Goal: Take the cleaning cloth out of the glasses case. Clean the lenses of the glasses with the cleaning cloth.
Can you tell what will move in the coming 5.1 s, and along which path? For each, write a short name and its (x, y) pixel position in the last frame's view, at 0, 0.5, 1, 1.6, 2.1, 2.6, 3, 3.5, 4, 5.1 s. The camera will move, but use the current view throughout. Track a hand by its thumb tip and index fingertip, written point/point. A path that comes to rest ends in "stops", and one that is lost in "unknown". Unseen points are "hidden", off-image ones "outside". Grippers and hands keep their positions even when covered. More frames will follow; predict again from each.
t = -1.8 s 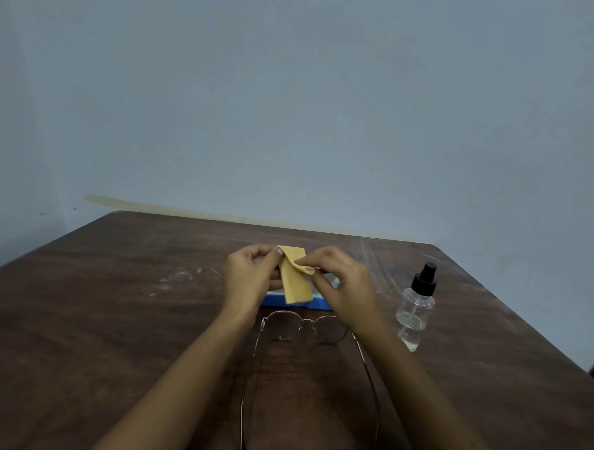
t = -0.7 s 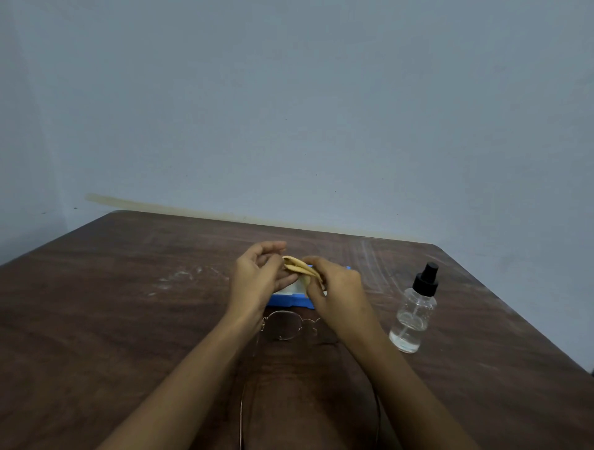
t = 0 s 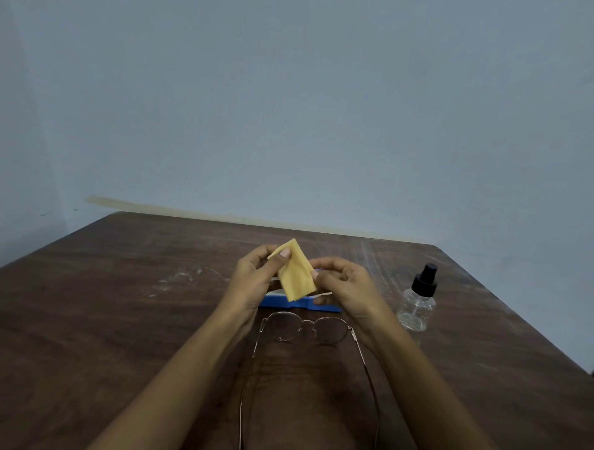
yellow cleaning cloth: (295, 271) (297, 272) (318, 277) (369, 316) (363, 324) (380, 306) (391, 317) (279, 292) (276, 302) (280, 302)
wire-frame glasses: (307, 327) (307, 327) (307, 327) (307, 327) (310, 326) (301, 335) (288, 303) (303, 295) (299, 299) (305, 300)
left hand: (288, 249)/(293, 251) (293, 251)/(296, 254) (277, 261)/(287, 262) (247, 327)/(264, 301) (257, 328)/(273, 319) (256, 317)/(254, 327) (245, 300)/(234, 311) (259, 302)/(251, 313) stops
right hand: (310, 273)/(305, 268) (305, 260)/(305, 256) (321, 269)/(314, 261) (373, 303)/(367, 293) (364, 311)/(357, 307) (391, 298)/(385, 290) (408, 314)/(399, 300) (285, 311)/(286, 302) (272, 321)/(271, 312) (276, 316)/(270, 311)

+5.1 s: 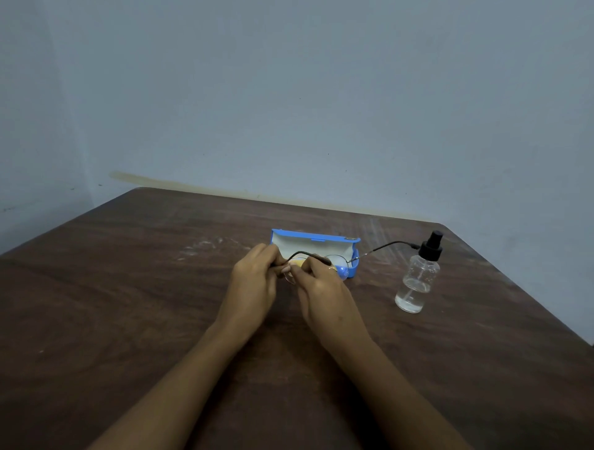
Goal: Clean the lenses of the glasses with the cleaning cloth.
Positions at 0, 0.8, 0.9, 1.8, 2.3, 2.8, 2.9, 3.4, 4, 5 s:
yellow cleaning cloth: (299, 264) (301, 260) (299, 262) (305, 263) (293, 274) (345, 267) (344, 262) (329, 260) (314, 272) (326, 266)
wire-frame glasses: (321, 263) (322, 259) (321, 261) (323, 262) (318, 263) (304, 259) (307, 259) (311, 261) (297, 266) (310, 266)
left hand: (277, 264)/(276, 271) (272, 266)/(279, 272) (273, 265)/(279, 271) (273, 267)/(280, 272) (271, 263)/(271, 270) (257, 256)/(255, 264) (259, 256)/(257, 265) (256, 263)/(263, 265) (247, 257)/(248, 262) (256, 264)/(264, 266)
right hand: (296, 275)/(289, 272) (299, 270)/(293, 271) (297, 273)/(288, 270) (298, 269)/(299, 272) (296, 288)/(284, 277) (346, 261)/(343, 249) (343, 264)/(341, 254) (324, 278)/(325, 263) (315, 294)/(313, 280) (320, 280)/(326, 286)

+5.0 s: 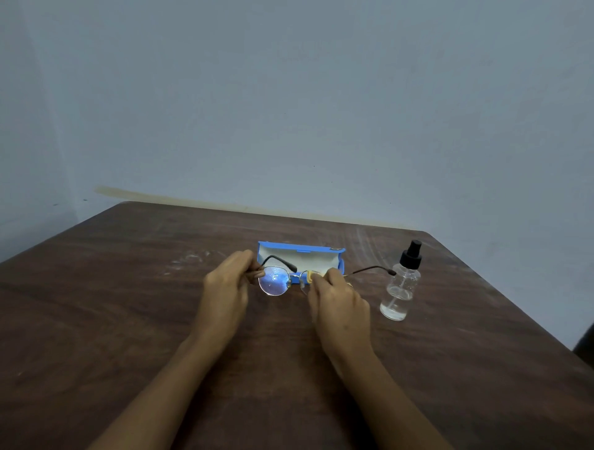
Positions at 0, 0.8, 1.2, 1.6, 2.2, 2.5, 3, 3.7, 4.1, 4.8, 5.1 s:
yellow cleaning cloth: (311, 276) (298, 288) (316, 284) (312, 282) (306, 280) (309, 282) (296, 289) (305, 290) (322, 268) (279, 228) (275, 235)
wire-frame glasses: (295, 277) (277, 274) (294, 280) (299, 280) (290, 277) (288, 275) (278, 273) (286, 258) (292, 238) (290, 226) (292, 231)
left hand: (241, 277)/(249, 278) (223, 271)/(229, 273) (237, 278)/(251, 275) (247, 275)/(256, 278) (236, 275)/(240, 276) (231, 274)/(237, 274) (223, 272)/(227, 271) (236, 256)/(238, 264) (254, 259)/(261, 262) (261, 262)/(268, 258) (263, 270)/(268, 264)
right hand: (305, 291)/(311, 296) (303, 305)/(297, 309) (319, 278)/(324, 284) (314, 274)/(311, 278) (300, 293)/(304, 294) (309, 302)/(312, 300) (302, 300)/(298, 302) (306, 274)/(300, 270) (328, 257)/(319, 251) (292, 246)/(282, 221) (284, 257)/(274, 234)

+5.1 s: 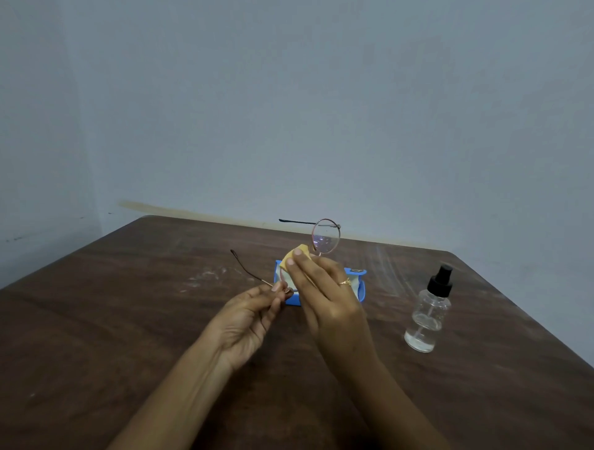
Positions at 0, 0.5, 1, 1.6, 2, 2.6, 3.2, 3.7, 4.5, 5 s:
yellow cleaning cloth: (294, 257) (304, 261) (303, 259) (289, 271) (300, 262) (290, 271) (303, 270) (299, 266) (346, 254) (345, 260)
wire-frame glasses: (312, 253) (314, 258) (316, 259) (303, 249) (315, 258) (309, 255) (309, 255) (317, 261) (323, 268) (318, 266)
left hand: (281, 293)/(286, 287) (279, 292)/(286, 287) (279, 294)/(287, 286) (272, 288)/(278, 280) (278, 288)/(286, 283) (273, 284)/(279, 280) (270, 283)/(277, 276) (277, 284)/(282, 282) (279, 285)/(285, 289) (275, 284)/(282, 287)
right hand: (304, 281)/(294, 256) (316, 283)/(304, 260) (314, 283)/(302, 259) (292, 295)/(282, 275) (308, 284)/(298, 263) (294, 295)/(286, 274) (309, 288)/(302, 268) (306, 287)/(299, 267) (353, 269)/(346, 248) (354, 276)/(346, 255)

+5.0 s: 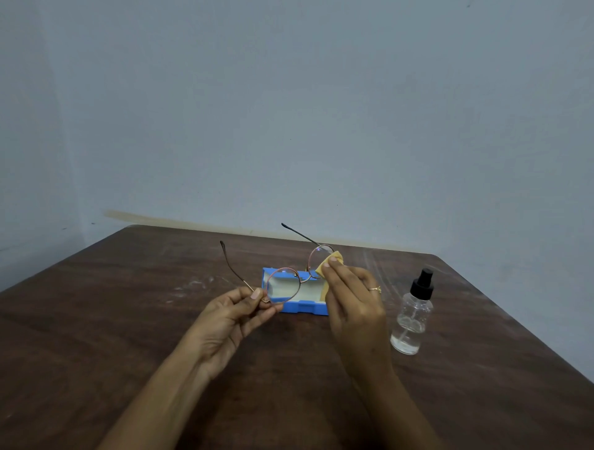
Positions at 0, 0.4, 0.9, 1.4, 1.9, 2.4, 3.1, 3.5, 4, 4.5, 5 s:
yellow cleaning cloth: (329, 266) (328, 265) (317, 272) (332, 272) (332, 270) (324, 269) (314, 274) (313, 277) (322, 271) (323, 282) (323, 278)
wire-frame glasses: (303, 273) (309, 284) (297, 270) (309, 286) (310, 288) (305, 283) (298, 276) (297, 275) (301, 275) (306, 281) (305, 281)
left hand: (261, 292)/(268, 295) (266, 299)/(271, 306) (256, 295)/(264, 295) (266, 304)/(272, 310) (267, 307)/(274, 310) (264, 305)/(272, 308) (258, 301)/(267, 300) (257, 300)/(266, 300) (261, 301)/(269, 303) (264, 298)/(267, 305) (263, 296)/(267, 302)
right hand: (339, 282)/(331, 261) (338, 279)/(331, 258) (328, 288)/(318, 268) (342, 282)/(333, 263) (343, 282)/(335, 261) (333, 286)/(325, 266) (322, 292)/(313, 272) (320, 293)/(311, 274) (331, 287)/(322, 265) (337, 280)/(331, 261) (334, 279)/(333, 257)

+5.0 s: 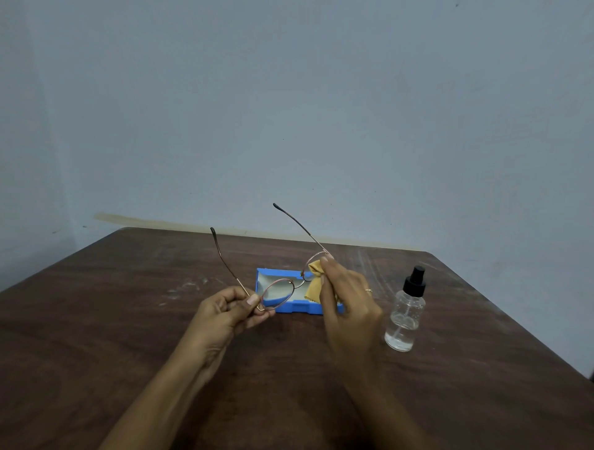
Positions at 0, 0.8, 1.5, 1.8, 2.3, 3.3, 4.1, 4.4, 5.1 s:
yellow cleaning cloth: (316, 277) (321, 270) (323, 267) (317, 274) (303, 291) (370, 335) (408, 384) (407, 386) hidden
wire-frame glasses: (298, 280) (297, 279) (294, 272) (300, 279) (291, 273) (314, 317) (328, 346) (327, 343) (313, 330)
left hand: (256, 296)/(260, 302) (257, 300)/(259, 304) (255, 294)/(259, 300) (260, 301)/(263, 305) (254, 297)/(259, 303) (271, 311)/(278, 313) (283, 329)/(292, 329) (279, 326)/(288, 327) (266, 314)/(277, 314)
right hand: (327, 278)/(325, 256) (329, 278)/(326, 258) (333, 276)/(332, 255) (326, 280)/(322, 260) (312, 285)/(304, 272) (368, 323)/(366, 317) (418, 362)/(417, 353) (410, 333)/(406, 327) (358, 317)/(358, 308)

